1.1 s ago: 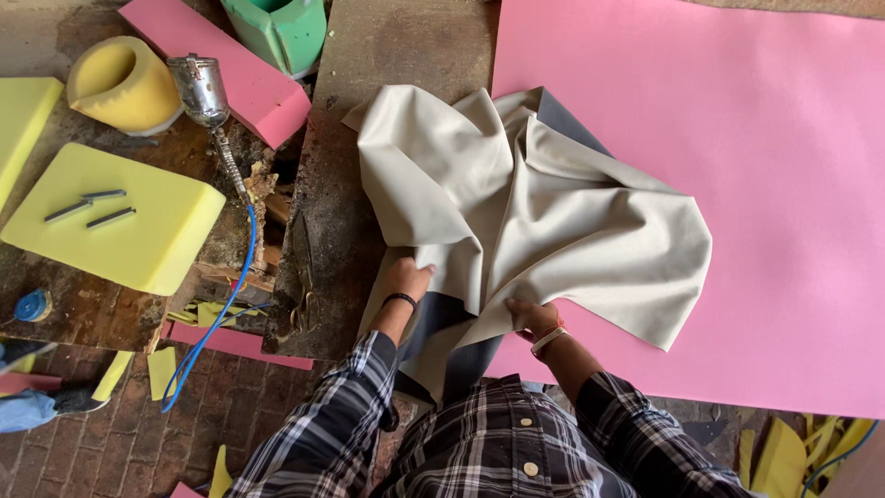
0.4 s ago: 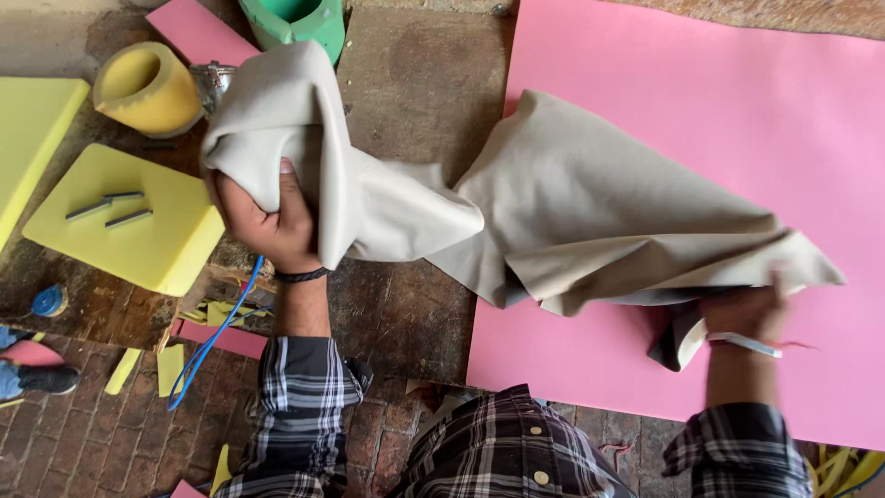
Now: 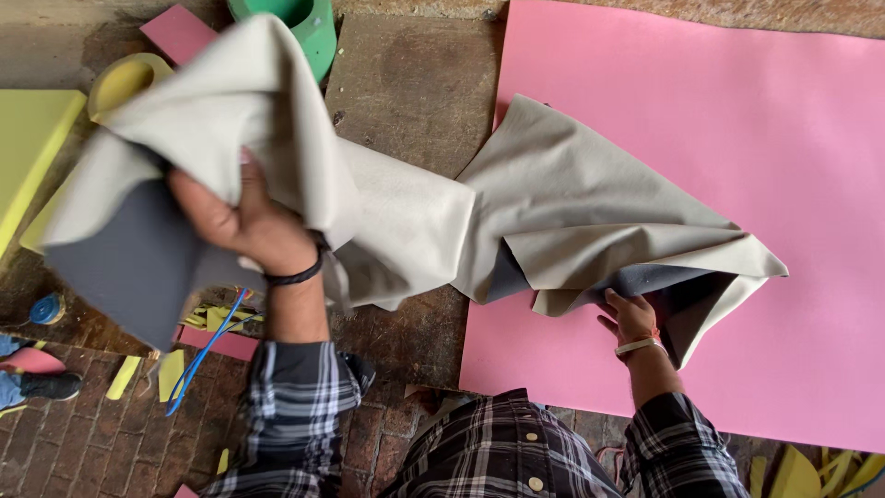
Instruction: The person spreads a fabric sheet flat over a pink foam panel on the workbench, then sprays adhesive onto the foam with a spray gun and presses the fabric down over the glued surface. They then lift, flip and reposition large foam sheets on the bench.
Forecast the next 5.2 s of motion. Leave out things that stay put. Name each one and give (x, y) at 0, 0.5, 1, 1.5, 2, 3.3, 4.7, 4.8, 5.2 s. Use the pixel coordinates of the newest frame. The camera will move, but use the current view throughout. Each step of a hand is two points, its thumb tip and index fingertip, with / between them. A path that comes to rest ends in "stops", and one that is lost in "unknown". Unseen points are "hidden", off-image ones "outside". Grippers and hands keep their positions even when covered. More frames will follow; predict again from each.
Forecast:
beige fabric piece with dark backing: (263, 187) (344, 255) (325, 278) stops
large beige fabric sheet with dark backing: (602, 221) (583, 217) (588, 247) (725, 164) outside (638, 295) (627, 306) (631, 308) (623, 310)
left hand: (237, 154)/(194, 141) (345, 273)/(332, 257) (460, 293)/(460, 313) (456, 106)/(461, 101) outside (439, 319)/(435, 320) (446, 348)/(435, 349) stops
right hand: (608, 292)/(611, 287) (640, 273)/(643, 260) (757, 257)/(735, 238) outside outside (831, 387)/(840, 376) (821, 393)/(817, 402) (851, 396)/(839, 404) (814, 402)/(827, 415)

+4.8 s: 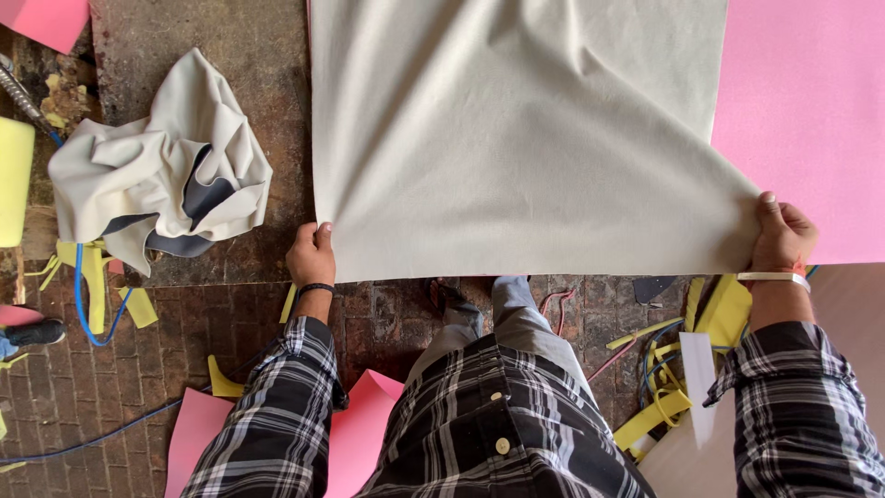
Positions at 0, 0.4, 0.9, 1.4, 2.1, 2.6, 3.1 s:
large beige fabric sheet with dark backing: (519, 136) (512, 141) (516, 130) (510, 127) (492, 137) (496, 102) (497, 105)
left hand: (328, 224)/(319, 228) (324, 225)/(315, 228) (325, 246)/(300, 239) (377, 223)/(343, 192) (505, 241)/(488, 196) (546, 188)/(544, 142) (552, 179)/(549, 132)
right hand: (757, 188)/(747, 200) (721, 204)/(733, 215) (716, 201)/(728, 216) (753, 211)/(752, 216) (728, 214)/(733, 218) (682, 116)/(697, 125) (699, 90)/(720, 90)

